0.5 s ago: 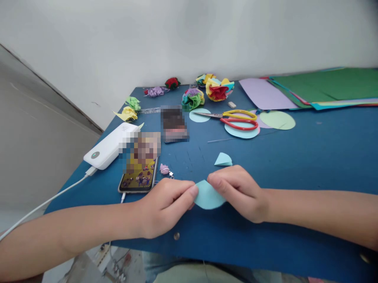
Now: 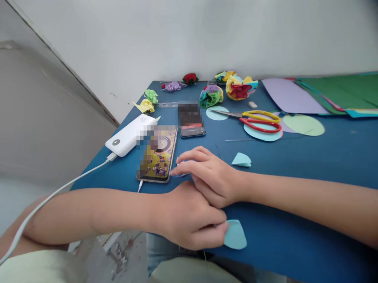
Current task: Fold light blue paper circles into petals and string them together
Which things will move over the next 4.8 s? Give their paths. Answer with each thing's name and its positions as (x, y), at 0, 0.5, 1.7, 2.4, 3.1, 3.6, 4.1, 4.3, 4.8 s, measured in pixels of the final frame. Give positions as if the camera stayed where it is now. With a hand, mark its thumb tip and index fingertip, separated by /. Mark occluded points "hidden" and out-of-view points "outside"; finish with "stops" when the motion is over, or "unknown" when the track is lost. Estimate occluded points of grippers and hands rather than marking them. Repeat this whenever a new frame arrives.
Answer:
light blue folded paper circle: (234, 234) (235, 229) (219, 202) (216, 191) (211, 188) (210, 181) (212, 182) stops
left hand: (225, 226)/(204, 229) (221, 223)/(197, 227) (215, 199)/(216, 194) (208, 181)/(212, 172) (206, 184)/(211, 185) (214, 189)/(213, 190) (211, 183)/(199, 193) (210, 182)/(201, 193) (209, 180)/(202, 196)
right hand: (197, 179)/(177, 176) (193, 169)/(171, 165) (235, 196)/(225, 200) (235, 202)/(224, 193) (220, 186)/(219, 186) (217, 181)/(219, 182) (217, 176)/(218, 180) (218, 178)/(218, 182) (215, 180)/(219, 183)

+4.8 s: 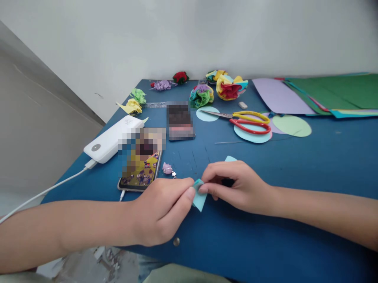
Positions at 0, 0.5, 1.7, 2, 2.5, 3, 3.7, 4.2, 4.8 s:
light blue folded paper circle: (199, 195) (201, 197) (201, 188) (200, 193) (198, 197) (204, 205) (199, 201) (211, 268) (212, 281)
left hand: (194, 190)/(187, 208) (195, 197)/(185, 210) (198, 192)/(190, 216) (202, 197)/(195, 211) (201, 202)/(191, 216) (206, 198)/(187, 217) (204, 194)/(184, 215) (200, 269)/(179, 265) outside
right hand: (201, 189)/(206, 192) (201, 188)/(206, 192) (197, 183)/(207, 188) (199, 191)/(208, 197) (200, 197)/(222, 206) (199, 197)/(225, 203) (200, 201)/(224, 203) (205, 201)/(204, 209) (166, 197)/(159, 199)

